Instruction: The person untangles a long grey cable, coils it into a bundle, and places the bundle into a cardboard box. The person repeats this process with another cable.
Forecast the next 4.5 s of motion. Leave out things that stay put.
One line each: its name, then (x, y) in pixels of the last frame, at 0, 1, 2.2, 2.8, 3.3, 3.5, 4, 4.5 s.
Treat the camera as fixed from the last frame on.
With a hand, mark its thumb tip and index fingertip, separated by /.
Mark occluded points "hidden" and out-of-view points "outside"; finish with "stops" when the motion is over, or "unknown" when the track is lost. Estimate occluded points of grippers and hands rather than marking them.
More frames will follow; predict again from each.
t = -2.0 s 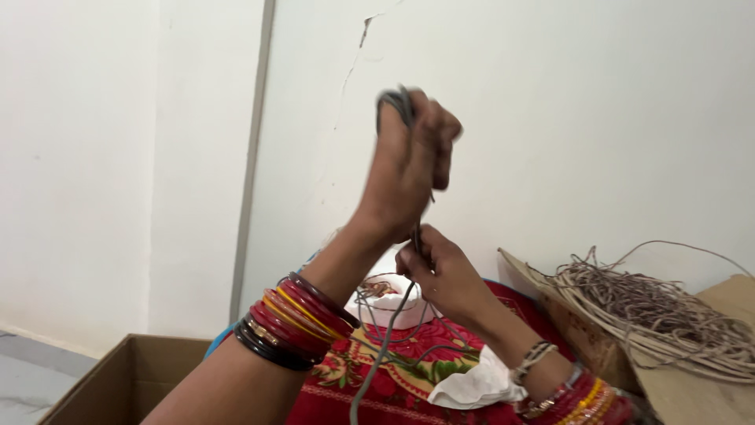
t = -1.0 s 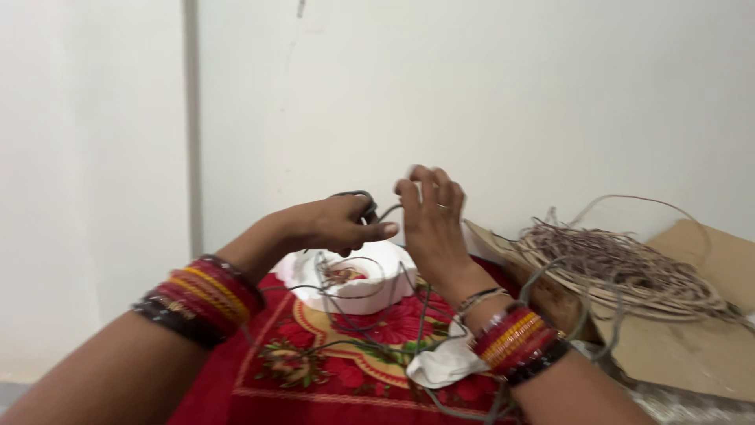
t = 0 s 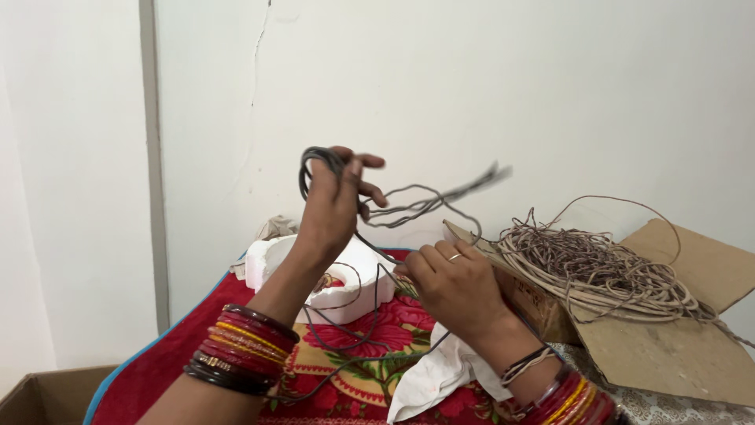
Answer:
long grey cable: (330, 177) (410, 220) (370, 184) (377, 195) (363, 190) (359, 188) (347, 223) (398, 253)
left hand: (352, 161)/(354, 159) (429, 217)/(414, 237) (407, 199)/(393, 177) (424, 235)/(379, 218) (378, 244)/(365, 223) (372, 227)/(355, 214) (363, 255)/(364, 247) (409, 249)/(366, 284)
right hand: (399, 268)/(422, 275) (434, 182)/(445, 173) (410, 293)/(423, 283) (422, 233)/(439, 241) (410, 245)/(415, 200) (431, 202)/(519, 152) (401, 248)/(412, 231) (417, 217)/(426, 204)

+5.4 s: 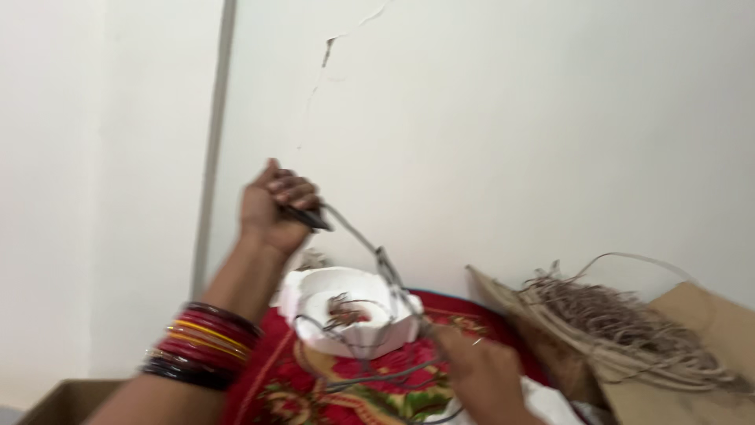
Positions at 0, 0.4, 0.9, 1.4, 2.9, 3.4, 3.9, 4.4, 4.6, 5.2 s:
long grey cable: (314, 218) (391, 235) (366, 223) (354, 197) (403, 244) (432, 283) (477, 291) (509, 260) (492, 245) (404, 289)
left hand: (262, 152)/(258, 172) (374, 165)/(364, 199) (332, 161)/(322, 189) (321, 139)/(313, 187) (431, 253)/(403, 267) (422, 265)/(417, 294) (440, 258)/(443, 294) (465, 220)/(453, 263) (443, 205)/(441, 243) (398, 240)/(381, 261)
right hand: (451, 348)/(428, 322) (418, 280)/(436, 235) (390, 284)/(394, 260) (503, 190)/(485, 211) (436, 291)/(432, 277) (446, 237)/(444, 238) (483, 257)/(494, 207) (498, 255)/(479, 259) (496, 255)/(461, 251) (461, 314)/(463, 313)

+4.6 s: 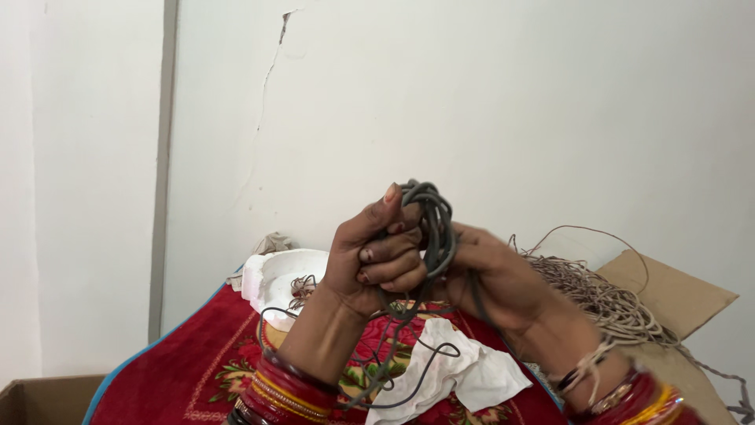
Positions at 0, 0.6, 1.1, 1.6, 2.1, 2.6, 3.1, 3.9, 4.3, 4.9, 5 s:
long grey cable: (433, 230) (354, 279) (364, 296) (370, 310) (376, 301) (358, 253) (347, 233) (329, 229) (353, 241) (372, 248) (373, 270)
left hand: (383, 192)/(383, 230) (347, 230)/(329, 252) (342, 258)/(316, 276) (367, 266)/(341, 288) (375, 246)/(360, 292) (335, 198)/(343, 234) (338, 205)/(336, 216) (301, 176)/(314, 213) (332, 196)/(334, 220) (319, 225)/(333, 208) (342, 251)/(347, 210)
right hand: (437, 240)/(405, 238) (411, 299)/(414, 298) (397, 279)/(369, 290) (406, 262)/(397, 277) (417, 283)/(403, 285) (423, 347)/(415, 366) (479, 239)/(476, 223) (403, 314)/(390, 321) (411, 256)/(411, 251) (393, 248)/(408, 259) (398, 265)/(406, 260)

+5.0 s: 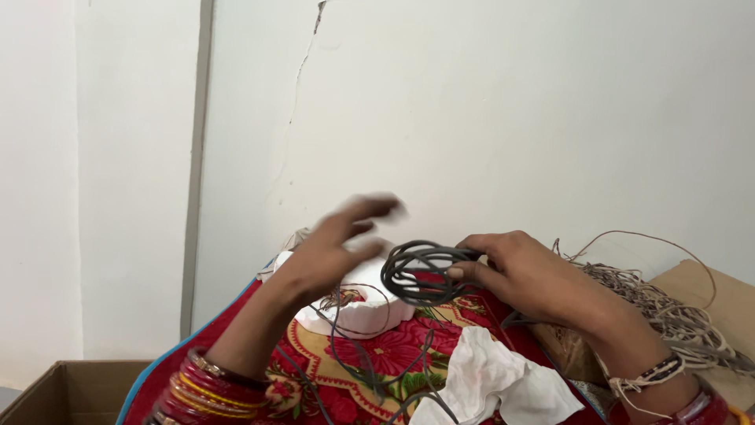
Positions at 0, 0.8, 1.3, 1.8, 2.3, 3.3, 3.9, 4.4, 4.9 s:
long grey cable: (422, 272) (417, 255) (376, 296) (361, 271) (366, 267) (292, 244) (366, 221) (389, 203) (417, 260)
left hand: (393, 251)/(398, 207) (425, 213)/(405, 245) (405, 261)/(406, 233) (377, 223)/(374, 226) (378, 216)/(374, 222) (302, 199)/(302, 204) (363, 162)/(366, 170) (353, 189)/(361, 179) (430, 272)/(405, 263)
right hand: (450, 268)/(457, 263) (479, 271)/(462, 260) (480, 307)/(458, 294) (481, 314)/(474, 298) (447, 362)/(462, 327) (562, 259)/(547, 260) (420, 213)/(420, 234) (395, 205)/(414, 211) (424, 254)/(437, 259)

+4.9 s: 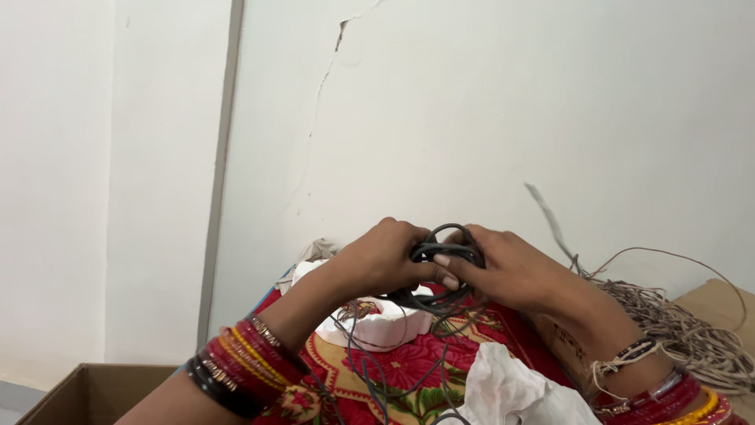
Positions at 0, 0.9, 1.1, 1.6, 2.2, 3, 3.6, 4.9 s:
long grey cable: (439, 266) (372, 227) (383, 218) (429, 250) (421, 273) (425, 271) (413, 282) (404, 270)
left hand: (452, 277)/(427, 268) (357, 200)/(365, 225) (367, 195)/(375, 218) (435, 248)/(373, 157) (452, 264)/(433, 246) (454, 256)/(428, 233) (435, 260)/(427, 244) (386, 238)/(387, 234)
right hand: (446, 260)/(458, 265) (457, 301)/(440, 326) (460, 270)/(459, 235) (454, 261)/(465, 231) (513, 246)/(504, 253) (516, 290)/(517, 253) (504, 296)/(494, 291) (453, 263)/(414, 289)

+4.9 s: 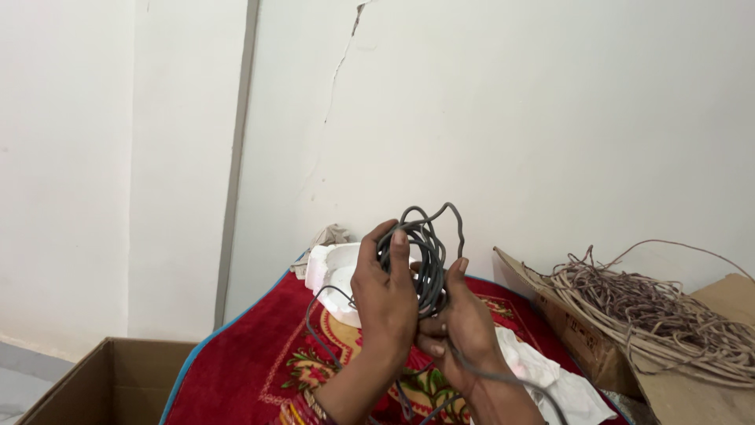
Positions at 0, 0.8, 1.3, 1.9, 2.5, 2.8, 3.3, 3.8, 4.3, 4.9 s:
long grey cable: (415, 264) (449, 301) (393, 262) (423, 229) (428, 213) (445, 259) (439, 281) (452, 237) (477, 262) (469, 260)
left hand: (399, 231)/(398, 226) (437, 345)/(414, 288) (421, 247)/(362, 266) (432, 200)/(403, 232) (400, 180)/(419, 213) (430, 281)/(446, 222) (448, 284)/(426, 262) (448, 221)/(430, 217) (493, 247)/(449, 203) (476, 212)/(459, 215)
right hand: (466, 258)/(424, 285) (445, 313)/(460, 310) (463, 332)/(451, 333) (486, 227)/(471, 237) (453, 194)/(452, 222) (438, 265)/(444, 260) (480, 252)/(479, 269) (521, 236)/(467, 243) (484, 256)/(478, 249) (472, 267)/(462, 261)

